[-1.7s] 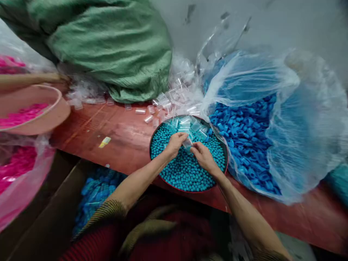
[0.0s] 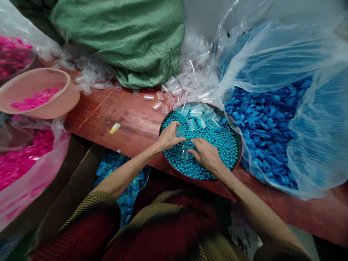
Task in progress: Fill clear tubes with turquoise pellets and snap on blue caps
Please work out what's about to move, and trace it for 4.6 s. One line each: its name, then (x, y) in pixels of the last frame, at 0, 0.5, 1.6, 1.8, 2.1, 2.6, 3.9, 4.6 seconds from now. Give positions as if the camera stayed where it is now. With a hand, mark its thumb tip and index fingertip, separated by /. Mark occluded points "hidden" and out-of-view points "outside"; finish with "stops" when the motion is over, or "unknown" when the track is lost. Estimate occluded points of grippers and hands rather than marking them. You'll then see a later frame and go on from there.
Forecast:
clear pellet tube with blue cap: (186, 151) (189, 147) hidden hidden hidden hidden (192, 141) (193, 140)
left hand: (187, 140)/(182, 127) (191, 157)/(194, 142) (197, 145)/(198, 132) (204, 144)/(203, 129) (204, 149)/(199, 132) (204, 152)/(199, 131) (194, 146)/(191, 142) (194, 143)/(194, 137)
right hand: (187, 150)/(187, 142) (193, 141)/(187, 138) (208, 119)/(200, 125) (204, 124)/(197, 123) (214, 133)/(210, 133) (221, 132)/(217, 128) (212, 142)/(210, 136) (201, 139)/(199, 140)

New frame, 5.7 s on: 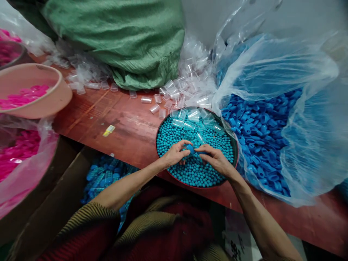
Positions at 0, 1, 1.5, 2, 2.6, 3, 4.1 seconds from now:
clear pellet tube with blue cap: (189, 149) (187, 151) (154, 145) (120, 138) stops
handful of blue caps: hidden hidden hidden hidden (235, 121) (216, 128) (219, 131)
left hand: (191, 152)/(192, 146) (191, 152)/(192, 148) (141, 132)/(141, 125) (193, 149)/(192, 145) (195, 149)/(194, 147) (194, 149)/(195, 148) (194, 147)/(197, 145)
right hand: (198, 155)/(193, 150) (178, 160)/(187, 143) (202, 145)/(200, 142) (194, 152)/(194, 149) (235, 120)/(235, 117) (221, 133)/(217, 128) (204, 145)/(200, 150)

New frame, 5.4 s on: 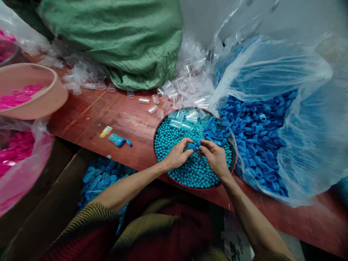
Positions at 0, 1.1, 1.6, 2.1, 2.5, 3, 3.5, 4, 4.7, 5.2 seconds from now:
clear pellet tube with blue cap: (192, 146) (140, 133) (130, 127) stops
left hand: (192, 152)/(194, 143) (143, 136)/(142, 128) (194, 149)/(193, 143) (193, 150)/(193, 146) (189, 147)/(190, 146) (192, 149)/(194, 144) (192, 150)/(196, 139) (193, 154)/(197, 145) (193, 154)/(196, 147) (191, 157)/(193, 148)
right hand: (200, 147)/(198, 141) (198, 149)/(196, 143) (205, 145)/(204, 141) (213, 155)/(202, 154) (199, 145)/(205, 144) (196, 151)/(195, 141) (197, 150)/(191, 143) (199, 156)/(191, 148) (198, 155)/(191, 149) (198, 151)/(197, 145)

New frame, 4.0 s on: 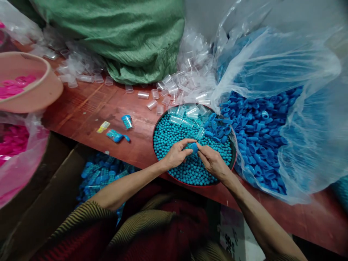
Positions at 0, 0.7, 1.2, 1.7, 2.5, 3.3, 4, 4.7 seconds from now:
clear pellet tube with blue cap: (192, 149) (192, 149) (192, 150) (188, 150) hidden (126, 140) stops
left hand: (193, 151)/(197, 142) (193, 151)/(196, 144) (190, 154)/(193, 145) (190, 151)/(191, 145) (140, 129)/(140, 122) (193, 144)/(192, 138) (194, 144)/(195, 142) (194, 146)/(196, 133)
right hand: (198, 153)/(191, 145) (198, 152)/(190, 146) (198, 148)/(196, 141) (180, 161)/(187, 143) (212, 137)/(210, 136) (202, 143)/(200, 144) (201, 140)/(197, 137) (200, 140)/(196, 140)

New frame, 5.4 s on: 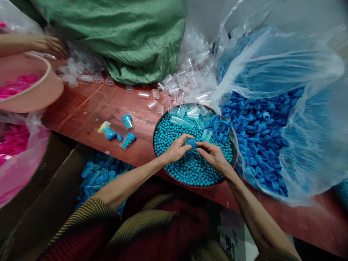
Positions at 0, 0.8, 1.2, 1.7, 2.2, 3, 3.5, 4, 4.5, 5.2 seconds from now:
clear pellet tube with blue cap: (191, 144) (192, 147) (180, 145) (135, 126) stops
clear plastic tube: hidden hidden hidden hidden (197, 145) (202, 141) (200, 143) (191, 150) (182, 132) hidden
left hand: (192, 146)/(194, 139) (194, 149)/(197, 141) (182, 146)/(184, 141) (165, 136)/(167, 131) (188, 125)/(189, 125) (198, 146)/(197, 141) (195, 146)/(202, 136) (195, 158)/(193, 148) (179, 145)/(182, 138) unknown
right hand: (198, 150)/(193, 146) (182, 157)/(194, 137) (176, 161)/(182, 140) (202, 136)/(206, 130) (197, 129)/(199, 125) (209, 144)/(205, 134) (205, 145)/(206, 136) (197, 153)/(190, 140) (182, 134)/(177, 127) (160, 128)/(165, 122)

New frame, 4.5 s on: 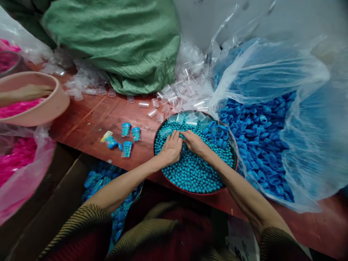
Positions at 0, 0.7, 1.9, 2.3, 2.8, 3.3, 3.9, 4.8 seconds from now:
clear plastic tube: (181, 138) hidden (183, 149) (181, 146) (180, 142) (179, 139) (183, 140) (181, 144)
right hand: (182, 140)/(177, 134) (160, 136)/(165, 129) (188, 157)/(184, 151) (186, 155)/(185, 144) (195, 125)/(193, 128) (190, 125)/(181, 129) (185, 124)/(182, 130) (200, 139)/(201, 137)

